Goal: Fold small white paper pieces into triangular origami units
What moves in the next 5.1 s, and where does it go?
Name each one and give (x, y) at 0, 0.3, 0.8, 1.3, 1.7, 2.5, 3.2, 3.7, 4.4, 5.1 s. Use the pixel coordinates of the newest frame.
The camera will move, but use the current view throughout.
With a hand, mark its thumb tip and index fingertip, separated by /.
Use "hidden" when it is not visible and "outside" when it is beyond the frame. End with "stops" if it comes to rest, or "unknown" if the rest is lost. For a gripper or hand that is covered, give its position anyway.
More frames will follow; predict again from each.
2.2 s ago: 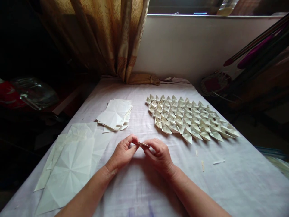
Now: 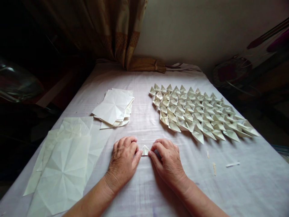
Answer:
small folded white paper: (145, 151) (146, 151) (145, 150) (149, 152) (148, 151) (145, 157) (144, 152) (141, 149) (144, 151) (143, 158)
left hand: (139, 151)/(138, 153) (139, 151)/(138, 152) (139, 150)/(141, 148) (144, 154)/(147, 151) (146, 153)/(145, 151) (145, 152)/(143, 154) (144, 149)/(139, 152) (145, 150)/(139, 151) (147, 153)/(145, 158) (143, 151)/(141, 158)
right hand: (151, 150)/(152, 153) (152, 149)/(153, 152) (152, 151)/(154, 146) (151, 156)/(147, 147) (155, 152)/(150, 152) (146, 155)/(146, 161) (149, 151)/(147, 157) (149, 150)/(147, 157) (149, 153)/(147, 160) (147, 157)/(146, 164)

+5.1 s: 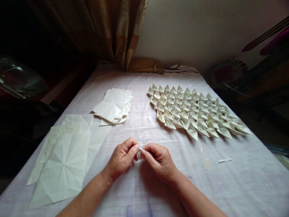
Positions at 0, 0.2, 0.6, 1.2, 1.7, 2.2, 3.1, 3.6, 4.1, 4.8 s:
small folded white paper: (139, 152) (139, 151) (140, 146) (139, 147) (141, 146) (139, 128) (137, 121) stops
left hand: (139, 145)/(137, 153) (139, 145)/(136, 152) (144, 149)/(141, 153) (141, 147)/(140, 153) (140, 148)/(139, 154) (141, 131)/(139, 132) (139, 119)/(137, 124) (138, 120)/(136, 122) (137, 120)/(138, 121) (137, 121)/(139, 121)
right hand: (143, 151)/(142, 158) (142, 151)/(141, 158) (145, 149)/(145, 157) (144, 149)/(142, 154) (144, 146)/(143, 151) (142, 129)/(140, 135) (140, 120)/(140, 127) (140, 121)/(139, 124) (138, 123)/(137, 120) (136, 125)/(137, 121)

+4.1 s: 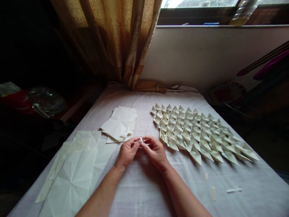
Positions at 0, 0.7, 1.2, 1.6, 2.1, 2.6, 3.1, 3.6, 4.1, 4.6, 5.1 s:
small folded white paper: (142, 140) (141, 142) (141, 141) (141, 142) (143, 146) (145, 151) (146, 154) stops
left hand: (142, 140)/(143, 140) (142, 142)/(143, 140) (142, 142)/(143, 141) (142, 142)/(143, 141) (143, 147)/(146, 146) (142, 154)/(147, 148) (142, 157)/(146, 155) (141, 163)/(147, 157) (138, 169)/(148, 160) (139, 169)/(148, 161) (141, 170)/(148, 160)
right hand: (142, 143)/(142, 140) (141, 145)/(142, 141) (142, 145)/(142, 141) (141, 145)/(142, 141) (143, 149)/(143, 145) (147, 153)/(145, 150) (151, 157)/(146, 157) (150, 160)/(145, 158) (150, 158)/(144, 154) (150, 156)/(147, 153) (151, 159)/(145, 154)

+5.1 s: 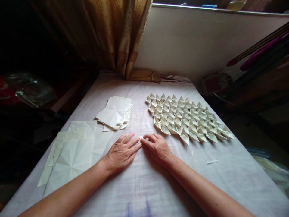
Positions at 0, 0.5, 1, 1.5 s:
left hand: (137, 153)/(143, 144) (138, 154)/(143, 145) (138, 155)/(142, 144) (139, 143)/(137, 141)

